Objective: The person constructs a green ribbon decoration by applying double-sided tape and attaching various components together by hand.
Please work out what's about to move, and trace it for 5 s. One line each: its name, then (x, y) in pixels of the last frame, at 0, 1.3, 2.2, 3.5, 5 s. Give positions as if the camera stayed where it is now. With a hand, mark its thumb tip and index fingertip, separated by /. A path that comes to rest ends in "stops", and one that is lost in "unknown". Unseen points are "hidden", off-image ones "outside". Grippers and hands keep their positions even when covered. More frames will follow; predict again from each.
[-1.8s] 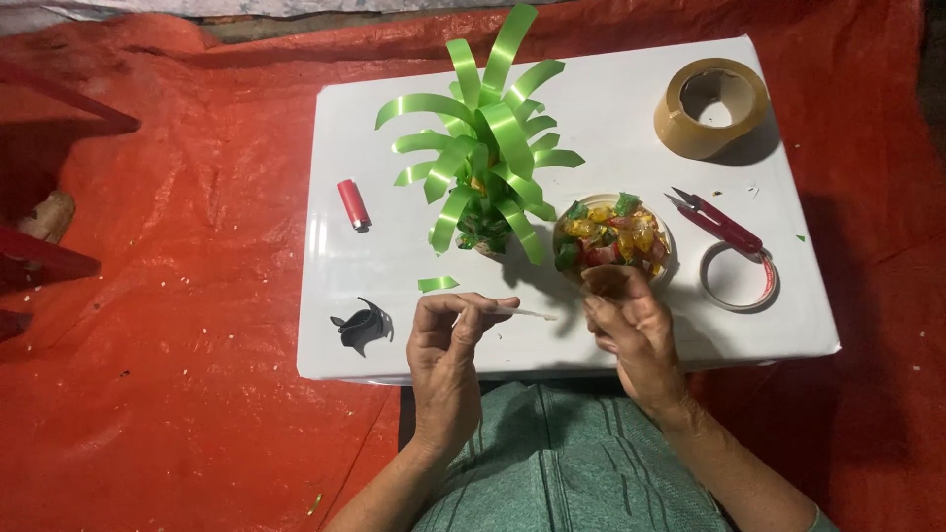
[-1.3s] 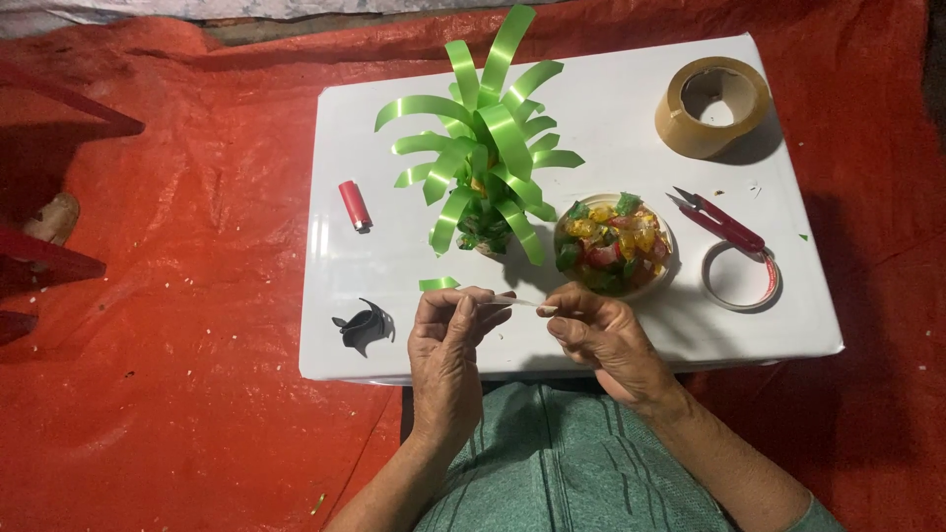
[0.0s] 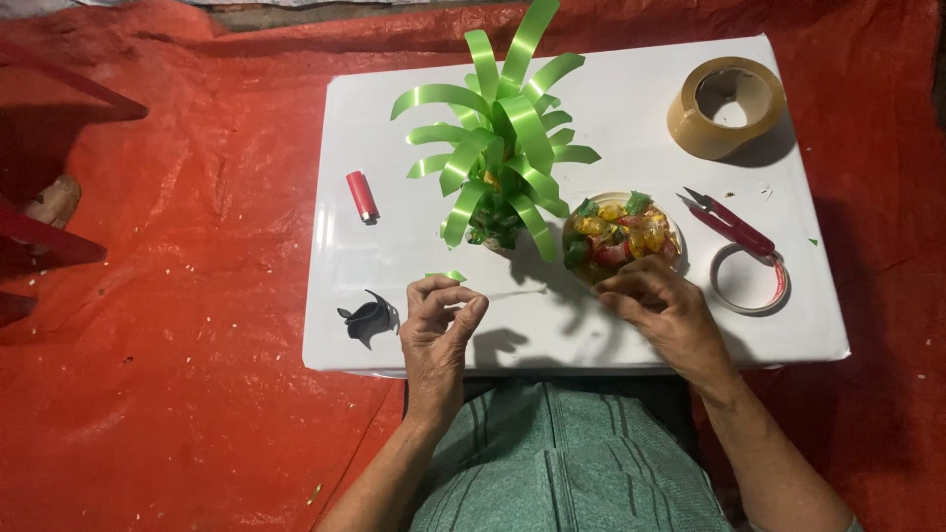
strip of double-sided tape: (516, 293) (503, 279) (522, 281) (512, 250) hidden
left hand: (483, 298)/(479, 300) (453, 282)/(462, 280) (485, 293)/(477, 289) (476, 249)/(462, 248) (470, 233)/(462, 226)
right hand: (601, 302)/(601, 289) (536, 282)/(543, 280) (557, 297)/(561, 288) (546, 257)/(562, 228) (545, 214)/(556, 168)

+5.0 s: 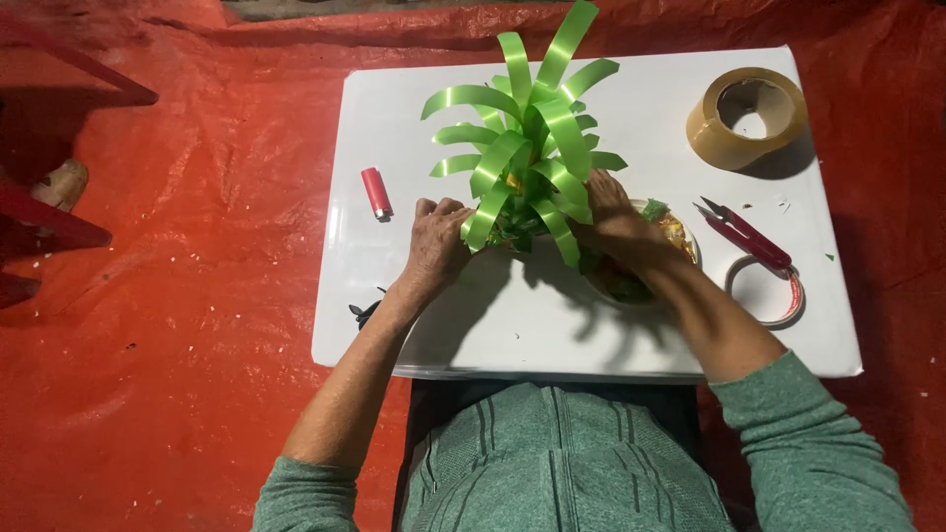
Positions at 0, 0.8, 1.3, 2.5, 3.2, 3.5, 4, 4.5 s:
left hand: (482, 234)/(475, 226) (482, 233)/(479, 229) (487, 240)/(475, 234) (496, 246)/(480, 218) (484, 242)/(478, 231) (497, 247)/(479, 228) (495, 241)/(479, 230) (504, 249)/(488, 229)
right hand: (560, 218)/(572, 172) (562, 195)/(565, 192) (556, 228)/(556, 224) (530, 240)/(547, 202) (531, 245)/(537, 226) (538, 250)/(540, 222) (558, 227)/(569, 212) (566, 230)/(551, 221)

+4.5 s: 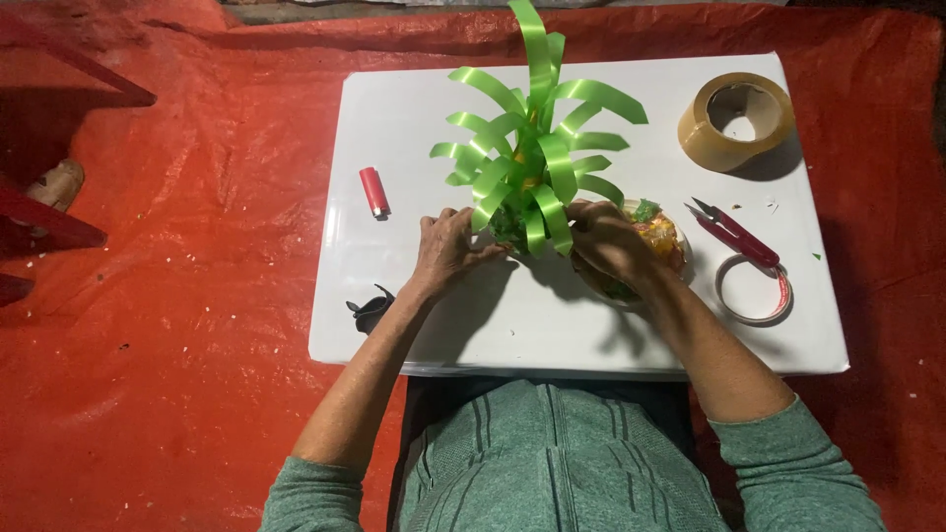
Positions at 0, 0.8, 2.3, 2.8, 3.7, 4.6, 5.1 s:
red thread snips: (735, 235) (735, 235) (882, 300) (775, 326) (770, 322) (716, 348) (708, 341)
thin white double-sided tape roll: (754, 288) (754, 288) (760, 303) (676, 331) (673, 320) (668, 340) (659, 333)
left hand: (501, 249)/(485, 229) (510, 248)/(485, 228) (729, 323)/(736, 318) (624, 304)/(629, 324) (636, 303)/(646, 286) (651, 348)/(656, 346) (645, 330)/(641, 337)
right hand: (562, 230)/(548, 221) (769, 230)/(767, 212) (848, 306)/(838, 293) (725, 323)/(722, 314) (714, 322)/(717, 316) (673, 333)/(685, 333) (668, 332)/(670, 324)

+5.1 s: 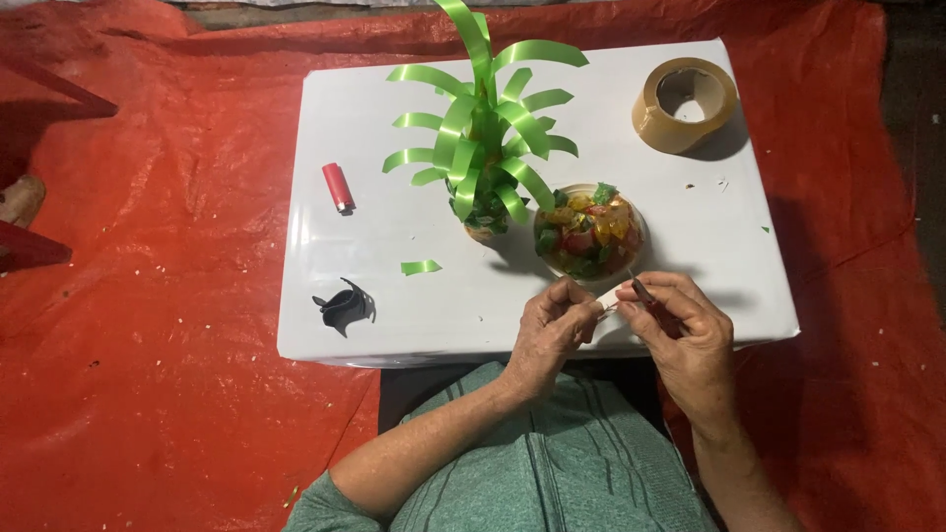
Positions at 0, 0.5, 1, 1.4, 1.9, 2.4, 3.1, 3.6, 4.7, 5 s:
red thread snips: (656, 309) (642, 312) (713, 269) (678, 286) (680, 278) (667, 282) (658, 313) (606, 346) (616, 347) (607, 345)
thin white double-sided tape roll: (610, 304) (601, 292) (610, 295) (614, 298) (604, 298) (592, 293) (575, 271) (566, 273) (583, 280) (572, 285)
left hand: (600, 304)/(597, 312) (619, 299)/(614, 311) (613, 319)/(602, 326) (624, 321)/(621, 273) (616, 327)/(620, 278) (604, 314)/(608, 296) (565, 298)/(564, 286) (550, 300)/(545, 291) (576, 321)/(566, 302) (562, 318)/(547, 307)
right hand: (620, 304)/(621, 296) (612, 302)/(618, 296) (672, 270)/(675, 267) (637, 285)/(644, 276) (636, 281)/(642, 272) (623, 290)/(628, 282) (682, 309)/(610, 295) (615, 330)/(573, 357) (615, 314)/(610, 370) (605, 316)/(603, 364)

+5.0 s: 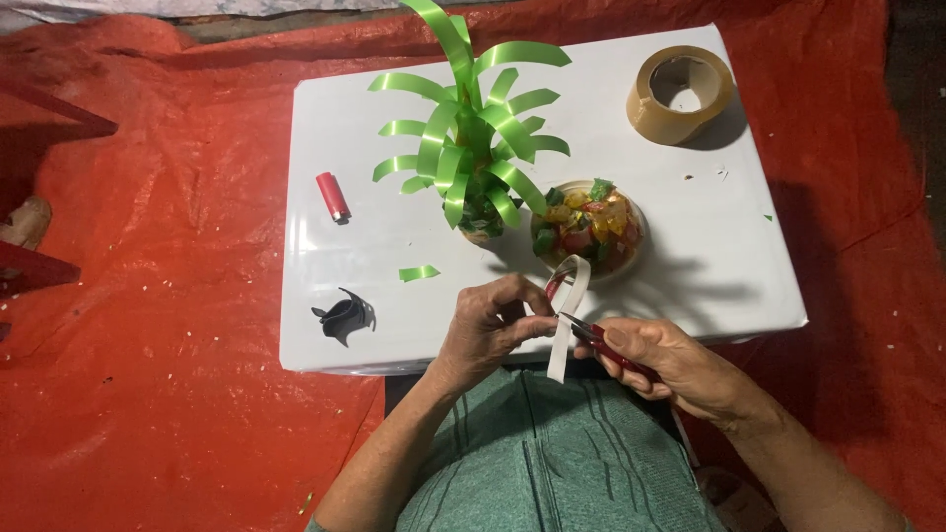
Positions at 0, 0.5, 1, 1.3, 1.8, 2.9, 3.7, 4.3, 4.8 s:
red thread snips: (606, 346) (603, 343) (596, 335) (599, 313) (605, 284) (613, 275) (688, 228) (687, 212) (687, 212)
thin white double-sided tape roll: (568, 287) (576, 273) (579, 274) (584, 239) (579, 198) (595, 190) (597, 194) (626, 229) (697, 240)
strip of double-sided tape: hidden hidden hidden hidden hidden (560, 288) (556, 234) (572, 238) (564, 241)
left hand: (559, 321)/(543, 310) (560, 323)/(545, 316) (552, 316)/(540, 309) (553, 295)/(544, 288) (559, 264)/(549, 255) (563, 256)/(571, 250) (580, 247)/(575, 246) (602, 253)/(595, 252) (568, 269)/(560, 270)
right hand: (603, 317)/(603, 365) (601, 324)/(594, 360) (595, 314)/(599, 359) (600, 296)/(600, 340) (605, 267)/(607, 315) (606, 261)/(613, 291) (672, 233)/(691, 217) (659, 231)/(646, 202) (723, 221)/(720, 210)

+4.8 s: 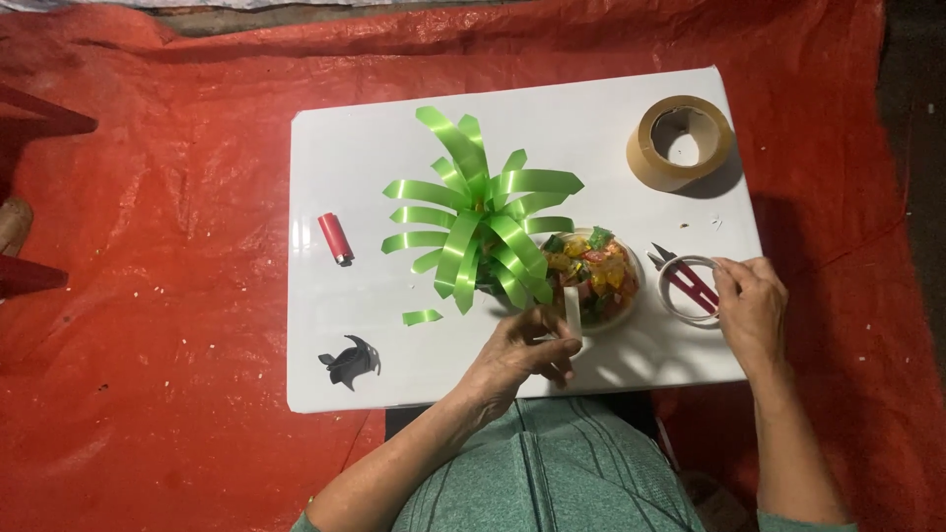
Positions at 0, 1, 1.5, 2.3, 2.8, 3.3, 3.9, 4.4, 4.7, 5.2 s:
strip of double-sided tape: (572, 312) (568, 312) (603, 305) (647, 281) (635, 305) (606, 309) (610, 320) (618, 321) (629, 329) (613, 320)
left hand: (576, 342)/(567, 339) (562, 348)/(551, 338) (591, 348)/(580, 333) (629, 329)/(610, 308) (585, 351)/(595, 342) (569, 349)/(576, 343) (571, 349)/(575, 350) (579, 346)/(576, 349) (587, 351)/(583, 361) (587, 357)/(595, 355)
right hand: (719, 270)/(716, 258) (579, 301)/(579, 293) (621, 282)/(623, 281) (684, 247)/(682, 240) (671, 281)/(674, 274) (645, 285)/(647, 279) (654, 306)/(614, 263) (692, 360)/(696, 337) (603, 371)/(611, 356) (600, 355)/(605, 343)

